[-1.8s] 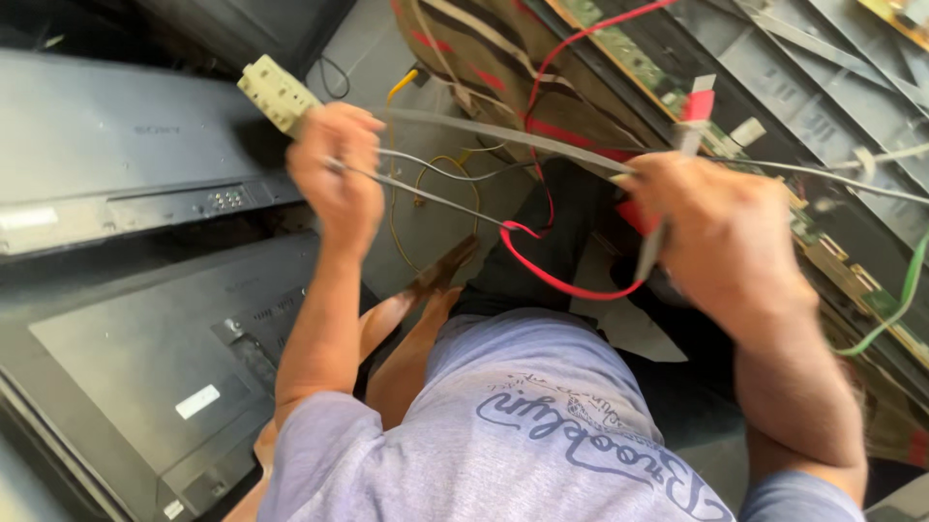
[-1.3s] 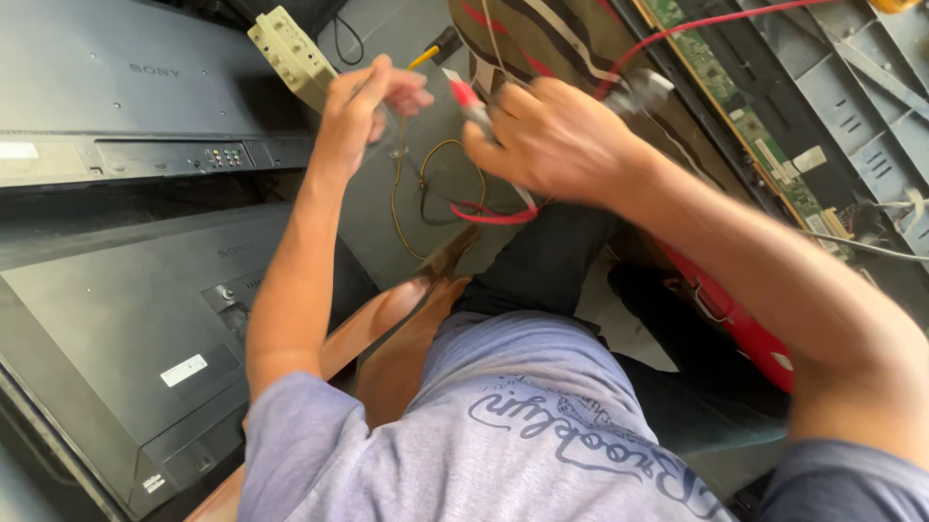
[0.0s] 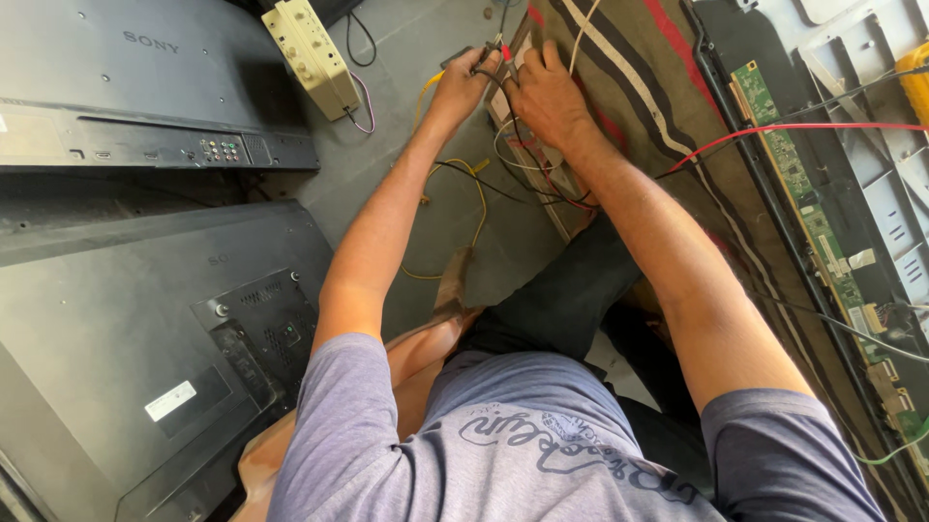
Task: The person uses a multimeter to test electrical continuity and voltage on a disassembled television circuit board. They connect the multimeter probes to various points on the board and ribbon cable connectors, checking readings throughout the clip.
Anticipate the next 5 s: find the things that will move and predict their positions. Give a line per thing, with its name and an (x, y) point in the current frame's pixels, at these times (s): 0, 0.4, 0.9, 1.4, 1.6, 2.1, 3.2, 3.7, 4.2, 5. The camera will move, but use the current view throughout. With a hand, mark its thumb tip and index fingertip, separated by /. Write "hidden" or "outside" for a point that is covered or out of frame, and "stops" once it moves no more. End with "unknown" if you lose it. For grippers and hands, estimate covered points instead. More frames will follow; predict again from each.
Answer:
red and grey multimeter probe: (512, 70) (528, 55) (585, 27) (583, 23) (576, 19) (575, 8) (880, 410) outside outside (751, 468)
black and grey multimeter probe: (459, 58) (458, 57) hidden hidden hidden hidden (860, 299) (887, 328) (857, 313) (925, 383)
black power plug with cord: (491, 55) (488, 52) (540, 65) (567, 69) (568, 69) (557, 69) hidden hidden hidden hidden
left hand: (504, 42)/(504, 60) (508, 48)/(499, 17) (552, 65)/(541, 69) (573, 46)/(569, 87) (578, 39)/(576, 78) (574, 56)/(570, 67) (827, 300)/(861, 285) (895, 321)/outside (877, 315)/(899, 320) outside
right hand: (523, 98)/(519, 80) (540, 80)/(543, 73) (612, 37)/(617, 25) (607, 39)/(614, 27) (608, 41)/(609, 25) (579, 44)/(590, 38) (838, 405)/(873, 362) outside (867, 515)/(877, 500) (771, 443)/(797, 461)

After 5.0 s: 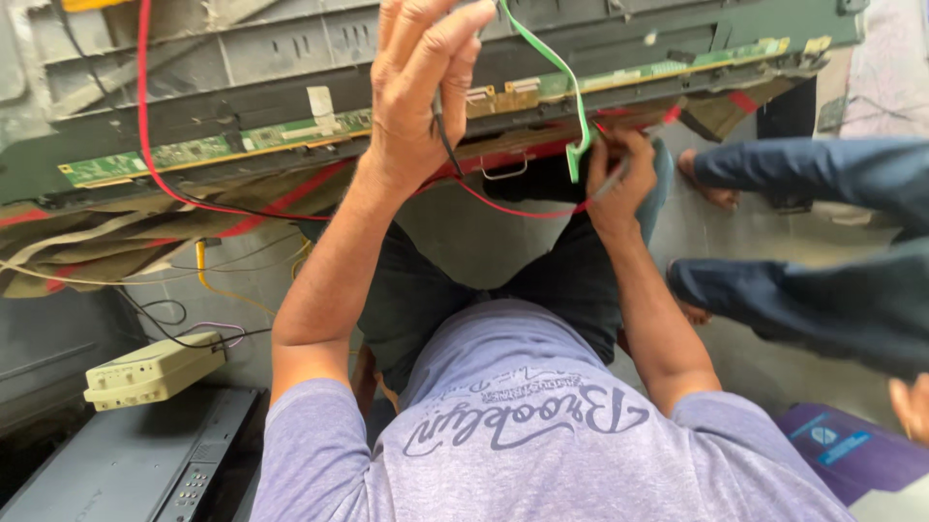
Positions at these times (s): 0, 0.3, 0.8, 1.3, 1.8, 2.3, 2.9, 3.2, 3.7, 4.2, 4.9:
red and grey multimeter probe: (613, 174) (686, 76) outside outside outside outside outside outside outside outside (439, 40)
black and grey multimeter probe: (437, 99) (427, 37) outside outside outside outside outside outside outside outside outside
small green circuit board with ribbon cable: (575, 160) (592, 49) outside outside outside outside outside outside outside outside outside
left hand: (472, 31)/(485, 6) outside outside outside outside outside outside outside outside outside outside
right hand: (600, 138)/(623, 126) (618, 61)/(655, 42) outside outside outside outside outside outside outside outside (438, 10)/outside

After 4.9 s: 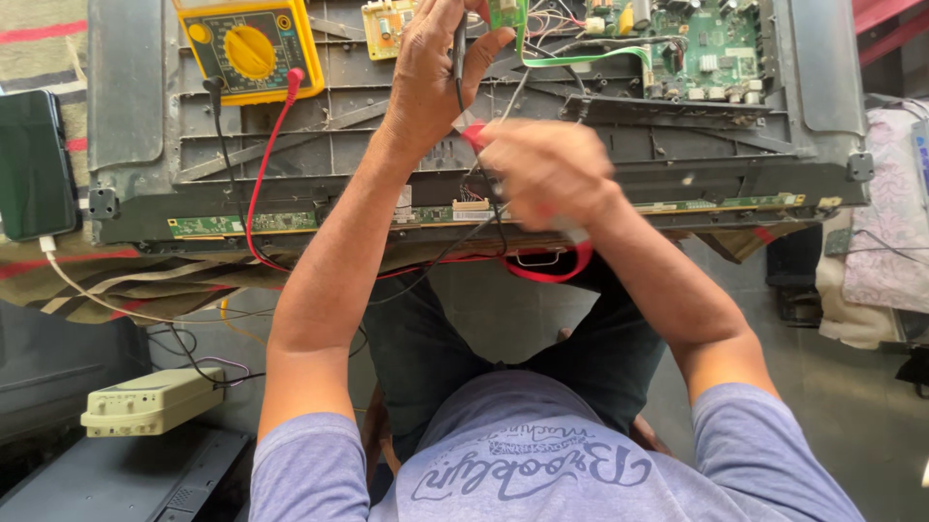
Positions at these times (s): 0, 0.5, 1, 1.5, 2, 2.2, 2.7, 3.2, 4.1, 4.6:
red and grey multimeter probe: (515, 174) (629, 71) (605, 45) (585, 69) (563, 88) (563, 85) (570, 87) (575, 86) (553, 106) (576, 93)
small green circuit board with ribbon cable: (507, 15) (502, 2) (516, 9) outside outside outside (518, 5) (517, 14) (507, 5) (505, 7)
left hand: (505, 34)/(488, 9) (479, 3)/(504, 5) (507, 26)/outside (513, 30)/outside (512, 29)/outside (515, 33)/outside (513, 40)/outside (497, 31)/outside (492, 26)/outside (481, 9)/outside
right hand: (518, 153)/(501, 140) (622, 32)/(609, 8) (569, 15)/(563, 3) (552, 32)/(546, 12) (530, 46)/(524, 25) (532, 45)/(528, 29) (543, 42)/(536, 31) (543, 41)/(540, 28) (531, 62)/(518, 38) (550, 48)/(544, 21)

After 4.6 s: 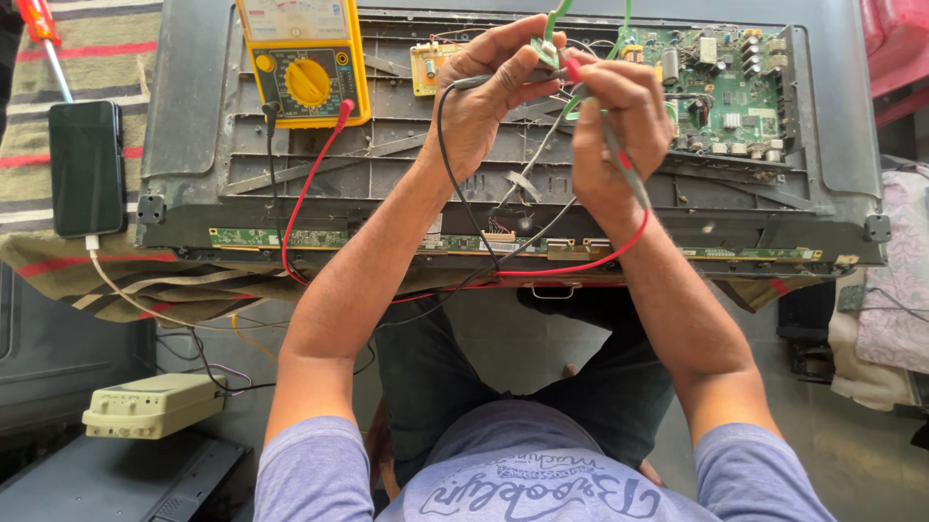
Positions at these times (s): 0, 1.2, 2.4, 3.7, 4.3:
red and grey multimeter probe: (611, 138) (605, 409) (594, 329) (522, 384) (463, 375)
black and grey multimeter probe: (491, 80) (401, 220) (364, 282) (469, 357) (453, 329)
small green circuit board with ribbon cable: (544, 54) (557, 368) (562, 286) stops
left hand: (525, 56)/(542, 21) (418, 260)/(440, 218) (377, 292)/(372, 254) (490, 355)/(475, 319) (467, 326)/(449, 284)
right hand: (589, 96)/(586, 72) (567, 390)/(565, 382) (569, 300)/(585, 287) (483, 351)/(496, 333) (454, 315)/(455, 293)

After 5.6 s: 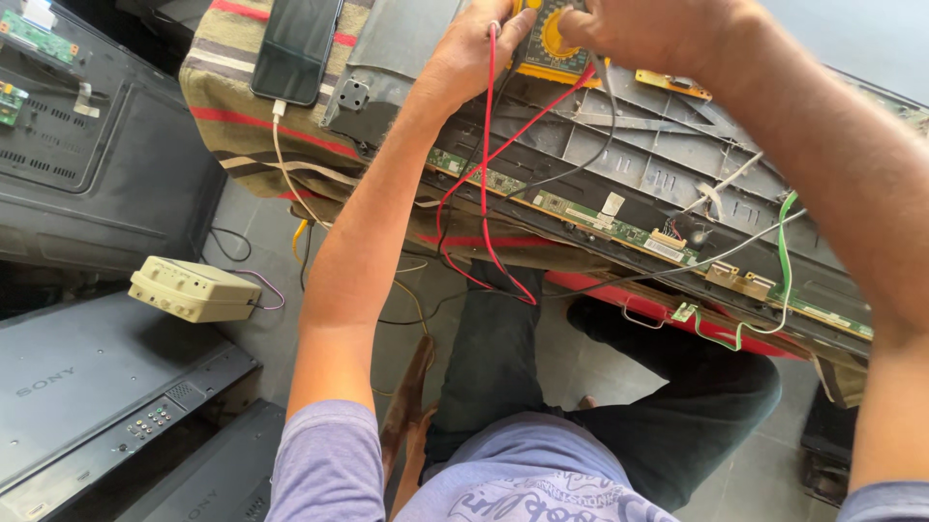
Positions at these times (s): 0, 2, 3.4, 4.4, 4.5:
red and grey multimeter probe: (493, 26) hidden (334, 196) (331, 223) (333, 223)
black and grey multimeter probe: hidden (716, 243) (700, 319) (706, 331) (706, 332)

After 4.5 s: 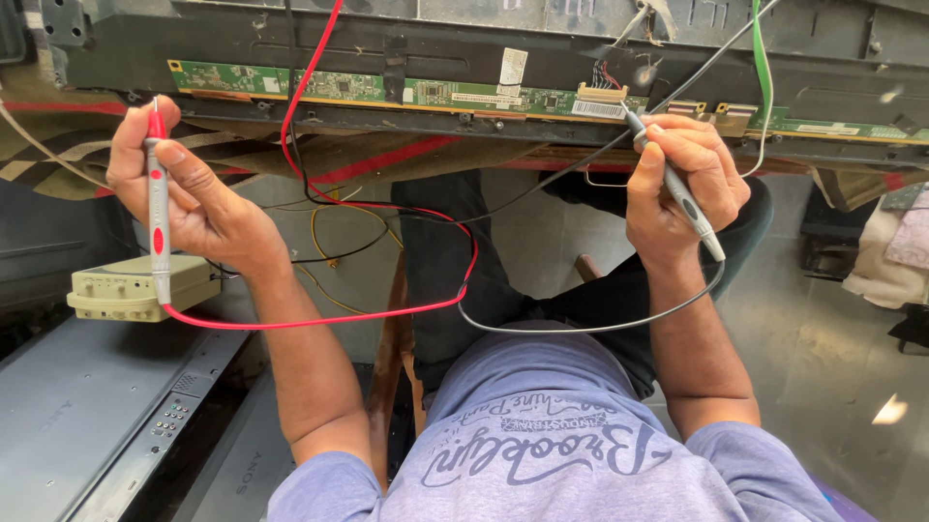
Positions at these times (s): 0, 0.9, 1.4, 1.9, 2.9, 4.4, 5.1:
red and grey multimeter probe: (158, 206) (392, 220) (414, 200) (430, 201) (418, 200) (373, 192) (379, 189)
black and grey multimeter probe: (675, 184) (677, 185) (680, 182) (684, 182) (686, 181) stops
left hand: (165, 150)/(140, 119) (426, 167)/(406, 149) (450, 150)/(420, 127) (469, 148)/(442, 123) (454, 145)/(429, 123) (392, 127)/(367, 110) (397, 124)/(370, 109)
right hand: (648, 136)/(654, 133) (652, 130)/(660, 136) (655, 126)/(662, 137) (660, 132)/(670, 139) (659, 130)/(672, 138) (676, 128)/(680, 134) (668, 129)/(679, 136)

